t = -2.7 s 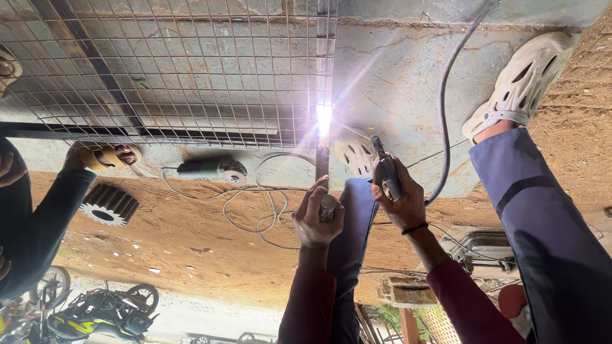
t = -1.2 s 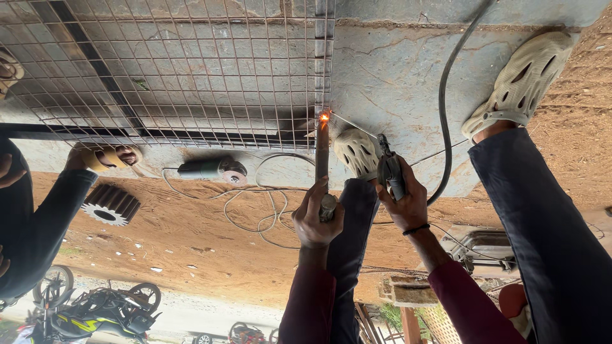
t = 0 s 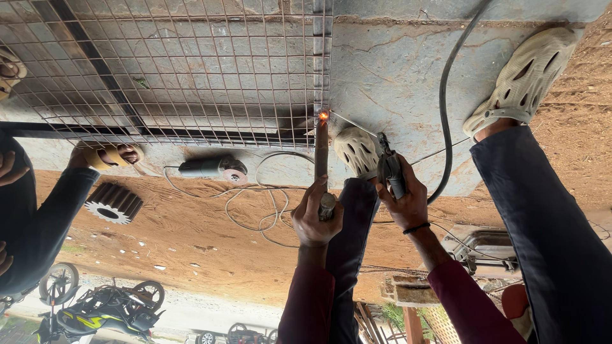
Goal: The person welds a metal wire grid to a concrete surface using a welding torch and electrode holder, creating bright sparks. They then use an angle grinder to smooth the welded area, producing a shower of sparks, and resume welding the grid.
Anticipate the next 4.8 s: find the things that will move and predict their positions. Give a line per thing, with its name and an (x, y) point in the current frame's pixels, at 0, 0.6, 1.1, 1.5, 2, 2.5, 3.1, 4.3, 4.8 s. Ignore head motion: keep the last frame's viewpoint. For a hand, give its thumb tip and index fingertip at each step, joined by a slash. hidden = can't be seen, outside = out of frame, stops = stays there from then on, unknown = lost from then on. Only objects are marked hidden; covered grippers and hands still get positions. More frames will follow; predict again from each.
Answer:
wooden-handled hammer: (321, 166) (321, 167) (322, 167) (322, 168) (318, 169) (321, 166) (316, 178) (361, 188) (361, 123)
welding electrode holder with rod: (389, 167) (387, 168) (389, 166) (389, 166) (390, 166) (393, 166) (394, 162) (446, 158) (505, 15)
left hand: (333, 198)/(323, 178) (333, 199)/(324, 180) (336, 198)/(326, 180) (336, 199)/(325, 179) (332, 198)/(322, 181) (347, 196)/(334, 179) (332, 199)/(324, 190) (398, 208)/(380, 189) (409, 165)/(413, 143)
right hand: (376, 184)/(396, 155) (375, 185)/(394, 155) (376, 183)/(395, 154) (376, 182)/(397, 153) (376, 182)/(399, 152) (379, 183)/(402, 154) (380, 181)/(401, 149) (428, 184)/(456, 142) (471, 59)/(531, 20)

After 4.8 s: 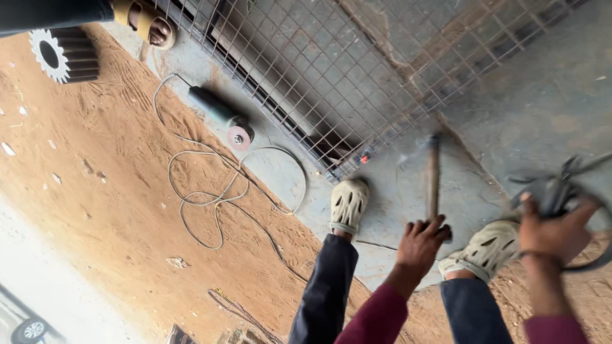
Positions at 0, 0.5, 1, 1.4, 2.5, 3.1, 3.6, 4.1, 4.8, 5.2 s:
wooden-handled hammer: (433, 189) (448, 189) stops
welding electrode holder with rod: (555, 196) (573, 130) (611, 148) outside stops
green angle grinder: (221, 115) (221, 115) (234, 106) (265, 152) (496, 332) (518, 289) (488, 228) (471, 210) stops
left hand: (437, 239)/(450, 227) (329, 176)/(325, 162) (272, 137)/(256, 114) (258, 173)/(257, 160) outside outside/(480, 334) (502, 283)/(485, 252) (483, 254)/(487, 241) (482, 247)/(481, 228) (481, 251)/(486, 239)
right hand: (521, 204)/(567, 210) (566, 145)/(587, 120) (591, 160)/outside (444, 208)/(469, 189) (473, 304)/(463, 301) (482, 274)/(479, 266) (442, 237)/(467, 216) (431, 219)/(443, 192) (428, 215)/(439, 190) (427, 219)/(438, 191)

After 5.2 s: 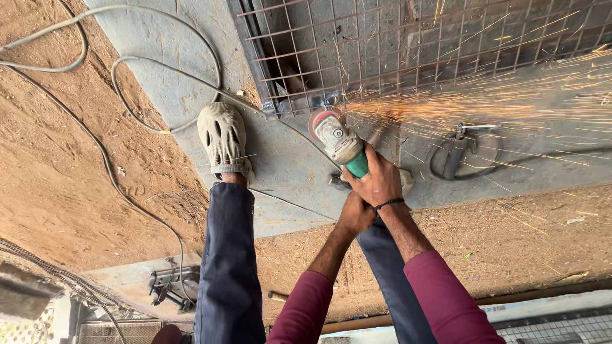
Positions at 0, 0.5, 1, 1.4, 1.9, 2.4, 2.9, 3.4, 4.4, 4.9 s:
green angle grinder: (355, 162) (354, 164) (354, 162) (355, 162) (353, 161) (354, 162) (354, 161) (355, 162) (360, 151) (356, 156)
left hand: (375, 206)/(377, 195) (380, 202)/(377, 187) (382, 202)/(377, 188) (381, 202)/(378, 186) (381, 200)/(378, 185) (382, 200)/(378, 185) (382, 199)/(380, 184) (378, 201)/(380, 182) (382, 197)/(382, 183) (382, 198)/(383, 188)

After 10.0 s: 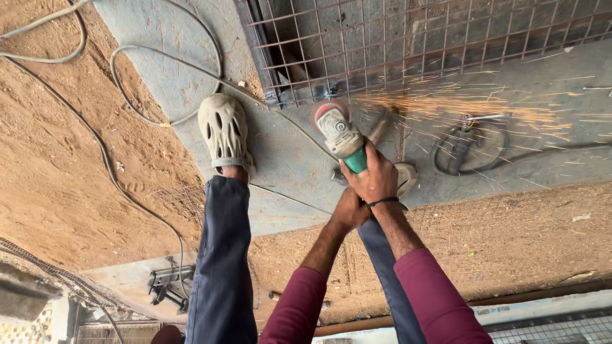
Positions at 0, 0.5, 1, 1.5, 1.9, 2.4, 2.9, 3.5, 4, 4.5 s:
green angle grinder: (354, 158) (361, 151) (357, 151) (355, 148) (360, 148) (378, 180) (376, 192) (194, 102) outside outside
left hand: (376, 202)/(375, 185) (379, 202)/(374, 173) (380, 200)/(377, 174) (385, 199)/(375, 174) (382, 197)/(375, 169) (371, 253)/(348, 205) (342, 255)/(344, 221) (219, 157)/(197, 141) (167, 28)/(116, 7) (150, 64)/(99, 40)
right hand: (341, 162)/(362, 137) (346, 156)/(371, 134) (343, 156)/(367, 133) (343, 155)/(366, 132) (345, 152)/(371, 129) (371, 179)/(372, 173) (380, 176)/(363, 169) (220, 140)/(227, 129) (293, 207)/(305, 190) (333, 193)/(342, 191)

